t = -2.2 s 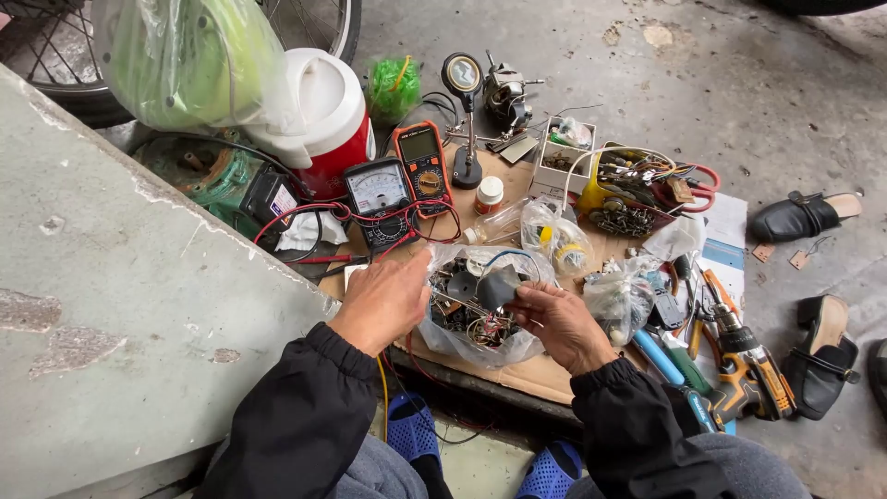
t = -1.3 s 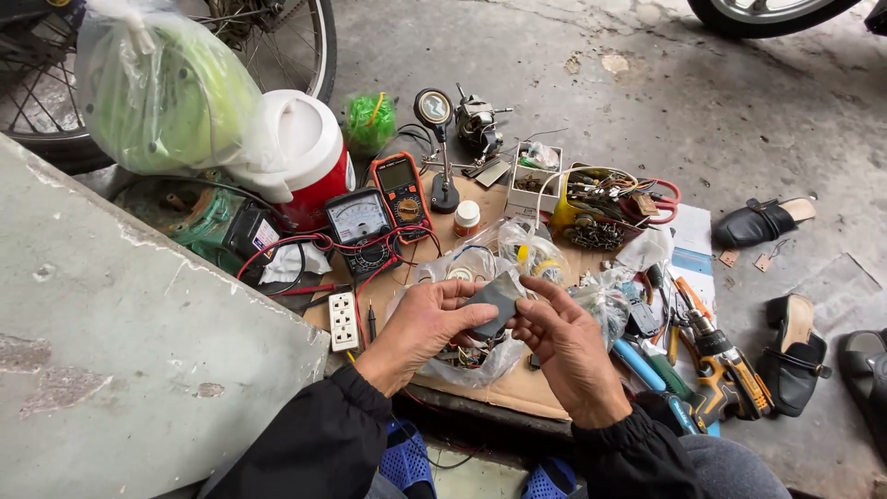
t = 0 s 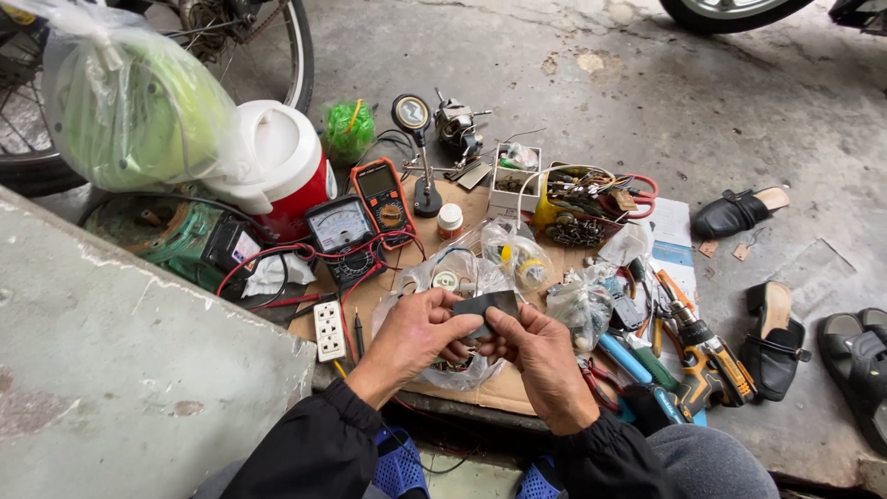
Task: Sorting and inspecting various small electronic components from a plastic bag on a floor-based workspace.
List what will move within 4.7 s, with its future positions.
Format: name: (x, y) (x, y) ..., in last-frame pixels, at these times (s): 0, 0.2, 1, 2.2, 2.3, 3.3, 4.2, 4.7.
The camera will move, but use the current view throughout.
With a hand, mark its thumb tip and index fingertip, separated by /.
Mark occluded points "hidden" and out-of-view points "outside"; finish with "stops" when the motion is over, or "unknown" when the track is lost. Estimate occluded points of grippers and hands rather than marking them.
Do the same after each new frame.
left hand: (473, 323)/(469, 316) (470, 316)/(474, 321) (466, 318)/(477, 282) (467, 313)/(471, 296) (466, 313)/(469, 298) (464, 315)/(469, 306) (467, 318)/(470, 316) (471, 326)/(472, 318)
right hand: (497, 317)/(488, 317) (515, 306)/(496, 319) (474, 337)/(475, 301) (484, 321)/(483, 307) (483, 320)/(486, 305) (493, 320)/(490, 316) (496, 319)/(493, 315) (501, 315)/(497, 312)

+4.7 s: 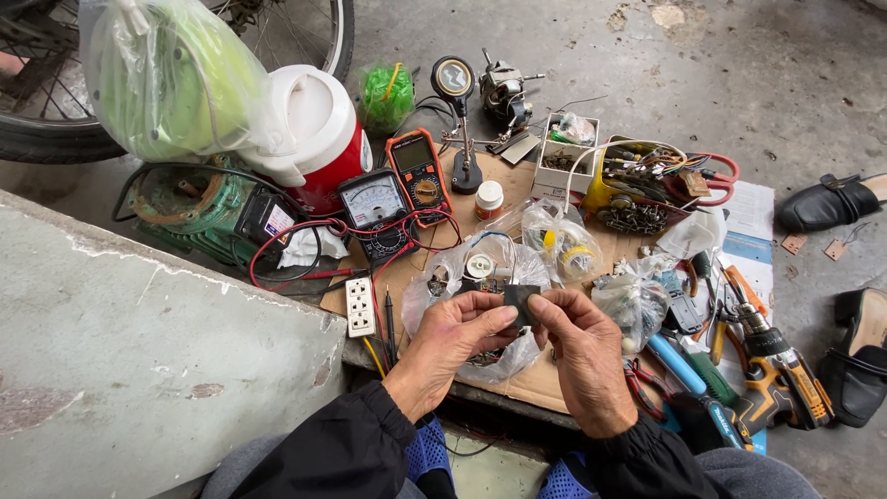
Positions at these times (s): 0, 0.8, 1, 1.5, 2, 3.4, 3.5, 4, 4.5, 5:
dark grey sandpaper piece: (520, 302) (507, 304) (553, 250) hidden hidden hidden hidden hidden hidden hidden
clear plastic bag of wired electronic components: (475, 291) (475, 291) (475, 291) (491, 311) (490, 307) (485, 309) (485, 308) (488, 290) (480, 287) (481, 306)
left hand: (506, 317)/(508, 308) (491, 307)/(493, 309) (498, 291)/(484, 263) (471, 323)/(427, 250) (465, 336)/(435, 265) (464, 338)/(432, 263) (462, 338)/(432, 265) (454, 298)/(427, 272) (436, 286)/(413, 307) (416, 333)/(391, 353)
right hand: (541, 307)/(537, 304) (526, 311)/(523, 304) (566, 267)/(557, 254) (663, 190)/(664, 184) (651, 197)/(656, 192) (641, 187)/(648, 189) (636, 184)/(641, 187) (637, 176)/(643, 177) (458, 309)/(459, 312) (511, 338)/(514, 326)

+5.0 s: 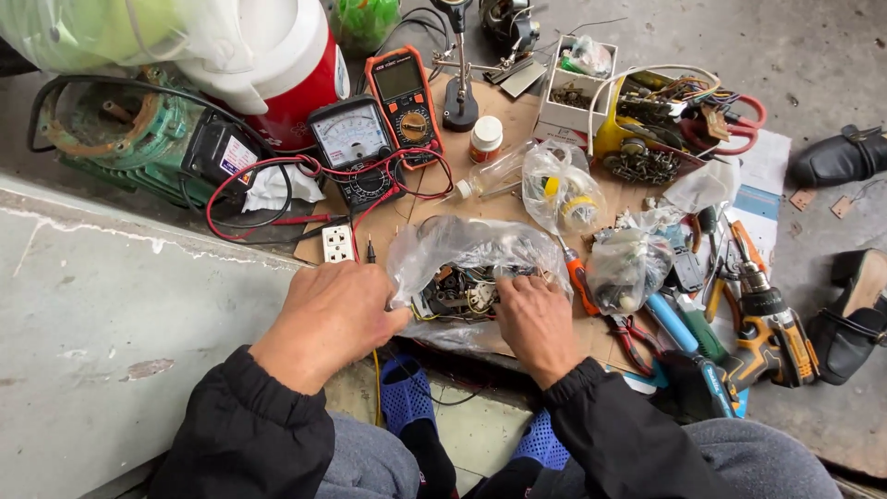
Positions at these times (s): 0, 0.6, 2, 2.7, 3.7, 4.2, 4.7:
left hand: (398, 312)/(368, 333) (403, 324)/(374, 335) (401, 332)/(366, 347) (393, 326)/(363, 343) (403, 330)/(372, 334) (407, 335)/(383, 333) (417, 338)/(390, 335)
right hand: (500, 306)/(505, 293) (472, 316)/(469, 308) (510, 299)/(511, 298) (477, 313)/(482, 297) (424, 300)/(445, 297) (490, 307)/(489, 302) (459, 314)/(463, 292)

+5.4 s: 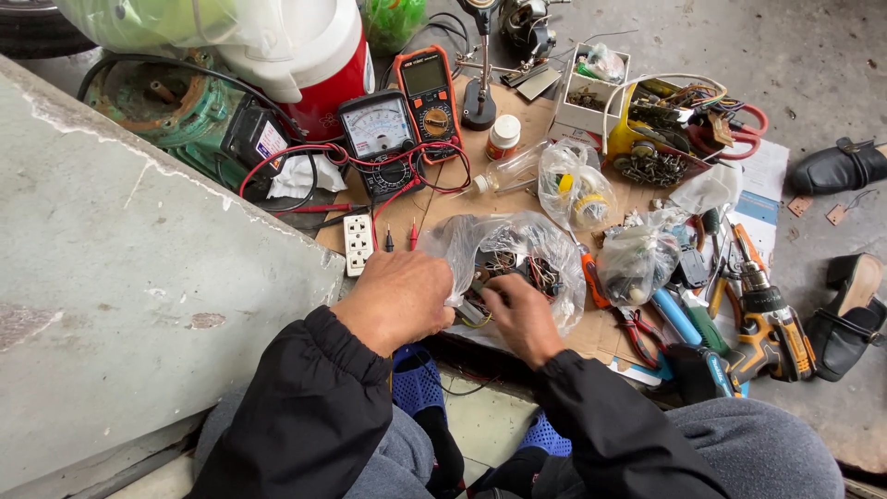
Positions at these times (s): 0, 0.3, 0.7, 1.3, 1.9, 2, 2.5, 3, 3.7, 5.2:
small green board with black terminal block: hidden (509, 288) (555, 281) (550, 279) (547, 277) (548, 278) (547, 278) (533, 283) (531, 286) (544, 287)
small black plastic component: hidden (559, 327) (594, 331) (586, 342) (584, 339) (584, 339) (579, 343) (571, 335) (560, 339) (566, 341)
left hand: (441, 307)/(421, 309) (454, 286)/(452, 256) (564, 309)/(546, 254) (549, 307)/(554, 264) (553, 292)/(547, 262) (553, 296)/(552, 262) (555, 303)/(550, 265) (536, 311)/(530, 257) (538, 310)/(537, 262) (552, 315)/(542, 271)
right hand: (484, 295)/(484, 290) (534, 283)/(530, 290) (585, 288)/(565, 284) (566, 302)/(555, 276) (572, 288)/(548, 304) (575, 288)/(546, 306) (577, 289)/(543, 301) (567, 283)/(545, 301) (549, 294)/(534, 320) (559, 293)/(531, 305)

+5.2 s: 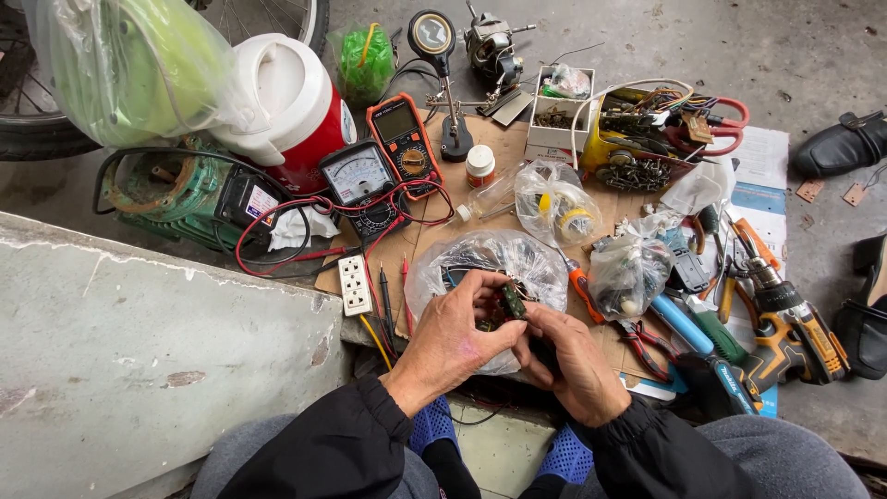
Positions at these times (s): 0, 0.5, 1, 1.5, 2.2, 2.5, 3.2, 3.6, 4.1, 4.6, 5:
clear plastic bag of wired electronic components: (485, 286) (485, 286) (485, 286) (485, 286) (486, 297) (477, 302) (474, 304) (479, 302) (478, 307) stops
small green board with black terminal block: (510, 301) (511, 302) (510, 298) (589, 286) (572, 327) stops
small black plastic component: (543, 352) (551, 344) hidden hidden hidden (619, 342) (585, 348) hidden hidden hidden hidden
brown and green circuit board with black connector: hidden hidden hidden hidden hidden hidden hidden hidden hidden (449, 313) (461, 342)
left hand: (517, 328)/(507, 286) (512, 330)/(502, 286) (506, 329)/(499, 286) (527, 324)/(515, 279) (410, 261)/(400, 277) (396, 252)/(401, 268) (406, 313)/(393, 307) (411, 349)/(407, 321) (401, 352)/(407, 304) (403, 351)/(406, 319) (399, 343)/(403, 320)
right hand: (532, 305)/(506, 319) (536, 301)/(528, 316) (522, 315)/(517, 319) (600, 306)/(593, 300) (592, 323)/(593, 320) (664, 319)/(620, 313) (590, 329)/(587, 315) (461, 331)/(462, 321) (452, 325)/(478, 324) (453, 332)/(468, 322) (446, 350)/(458, 340)

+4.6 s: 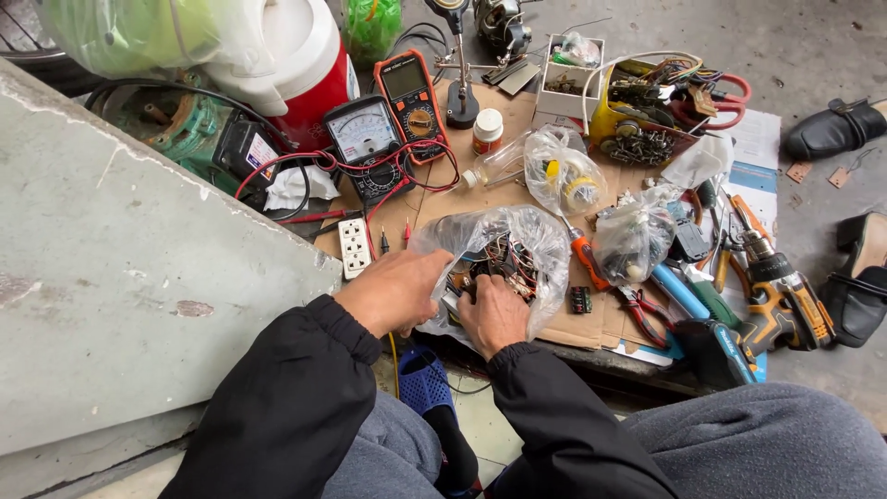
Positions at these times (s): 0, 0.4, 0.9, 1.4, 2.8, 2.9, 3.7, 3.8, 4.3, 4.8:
clear plastic bag of wired electronic components: (492, 270) (495, 269) (494, 272) (498, 269) (445, 249) (446, 250) (453, 256) (453, 258) (446, 258) (445, 261)
brown and green circuit board with black connector: (463, 281) (484, 302) (497, 312) (489, 316) (525, 299) (532, 297) (542, 292) (542, 293) (565, 290) (564, 295)
left hand: (432, 304)/(433, 276) (428, 297)/(430, 276) (425, 291)/(427, 267) (428, 300)/(436, 267) (387, 213)/(385, 183) (389, 215)/(388, 184) (401, 224)/(402, 190) (401, 224)/(402, 190) stops
right hand: (467, 299)/(481, 291) (469, 309)/(480, 301) (494, 323)/(503, 295) (488, 333)/(491, 312) (521, 320)/(524, 296) (528, 317)/(540, 290) (538, 308)/(551, 286) (540, 307)/(550, 286) (581, 302)/(566, 286) (580, 309)/(562, 288)

